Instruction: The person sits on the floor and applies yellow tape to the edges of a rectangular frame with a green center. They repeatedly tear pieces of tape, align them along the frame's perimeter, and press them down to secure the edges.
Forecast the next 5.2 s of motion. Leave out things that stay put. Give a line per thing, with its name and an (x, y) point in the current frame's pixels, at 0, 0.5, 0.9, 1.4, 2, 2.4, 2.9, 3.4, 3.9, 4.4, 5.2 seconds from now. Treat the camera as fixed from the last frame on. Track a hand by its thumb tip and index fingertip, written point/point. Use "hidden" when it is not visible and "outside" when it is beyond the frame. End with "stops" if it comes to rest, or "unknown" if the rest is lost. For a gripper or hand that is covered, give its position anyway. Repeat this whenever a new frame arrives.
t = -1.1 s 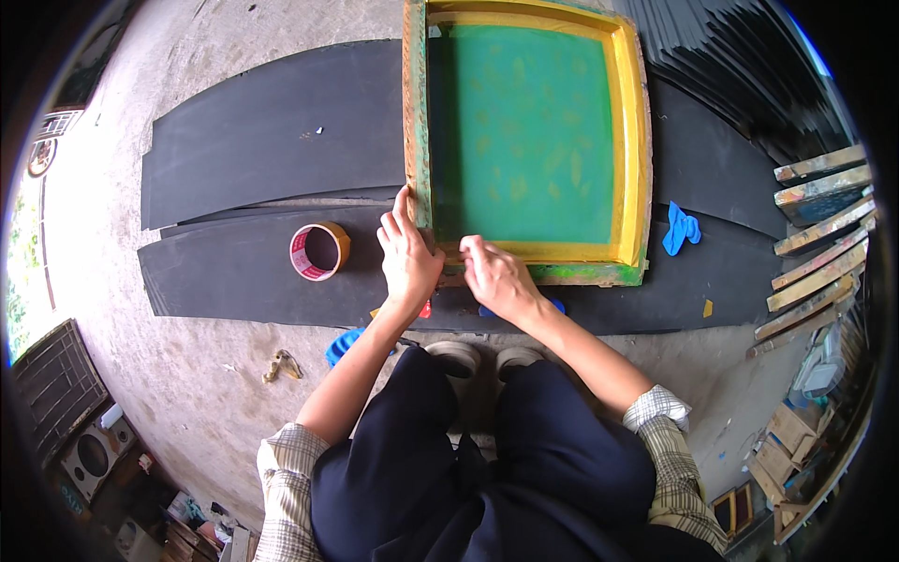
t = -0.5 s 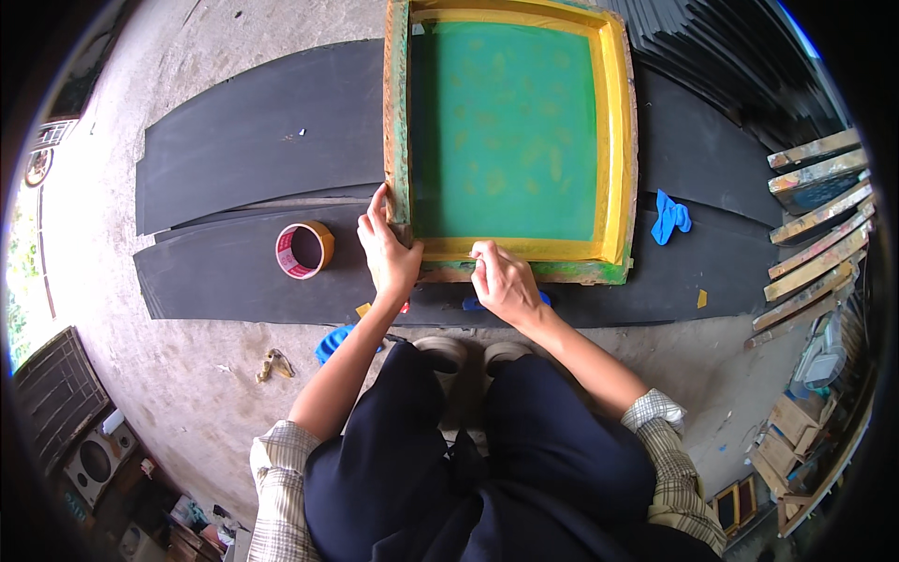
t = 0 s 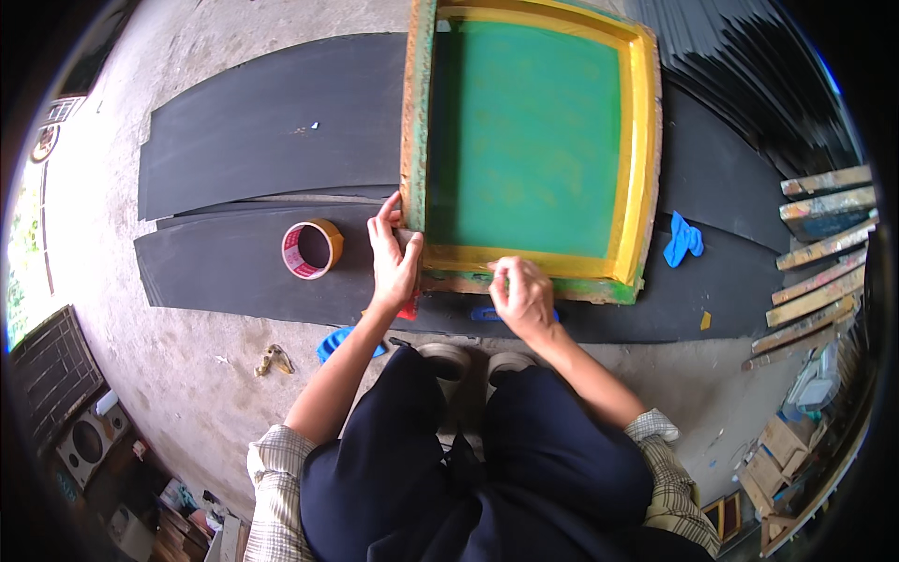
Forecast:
left hand: (417, 238)/(396, 197) (399, 235)/(399, 212) (402, 232)/(399, 209) (407, 229)/(400, 211) (426, 222)/(401, 207) (418, 218)/(394, 204) (413, 220)/(393, 202) (492, 274)/(538, 276) (572, 282)/(601, 277) (582, 288)/(604, 282) (571, 283)/(608, 273)
right hand: (499, 273)/(501, 270) (467, 252)/(474, 216) (453, 247)/(455, 210) (452, 235)/(450, 213) (446, 272)/(440, 256) (537, 266)/(539, 265) (564, 260)/(570, 261) (632, 243)/(654, 228) (628, 247)/(647, 229) unknown

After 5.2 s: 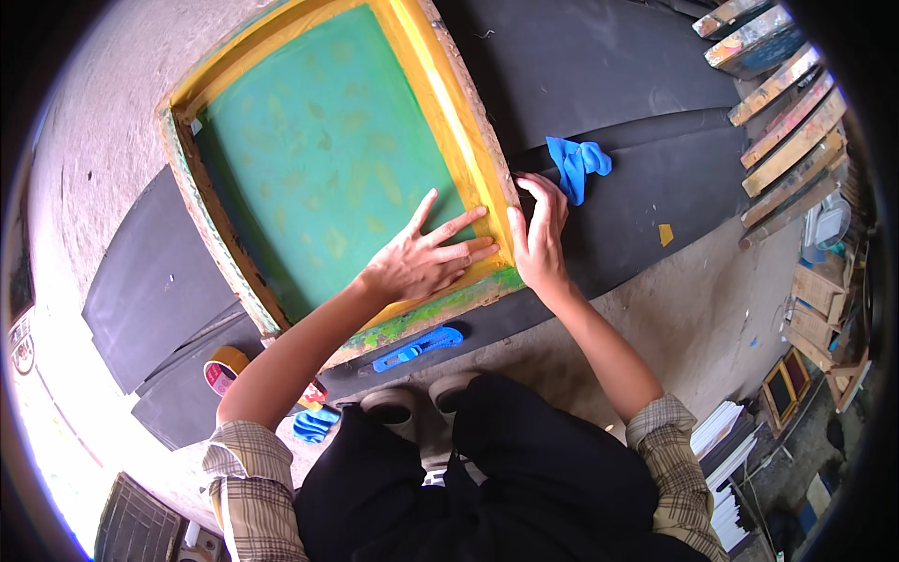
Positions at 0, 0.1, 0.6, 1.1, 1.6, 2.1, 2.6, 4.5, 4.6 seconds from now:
roll of yellow tape: (225, 370) (225, 370) (225, 370) (225, 370) (225, 370) (225, 370) (225, 370) (358, 368) (341, 368)
left hand: (467, 280)/(502, 250) (465, 275)/(501, 247) (435, 288)/(471, 254) (326, 261)/(304, 220) (298, 321)/(266, 297) (284, 316)/(269, 296) (273, 357)/(256, 346) (355, 385)/(328, 379) (336, 385)/(316, 376)
right hand: (511, 210)/(523, 180) (514, 206)/(526, 177) (517, 207)/(527, 181) (464, 244)/(454, 191) (334, 306)/(277, 270) (398, 285)/(355, 207) (330, 281)/(288, 242) (462, 326)/(501, 333) (486, 308)/(525, 313)

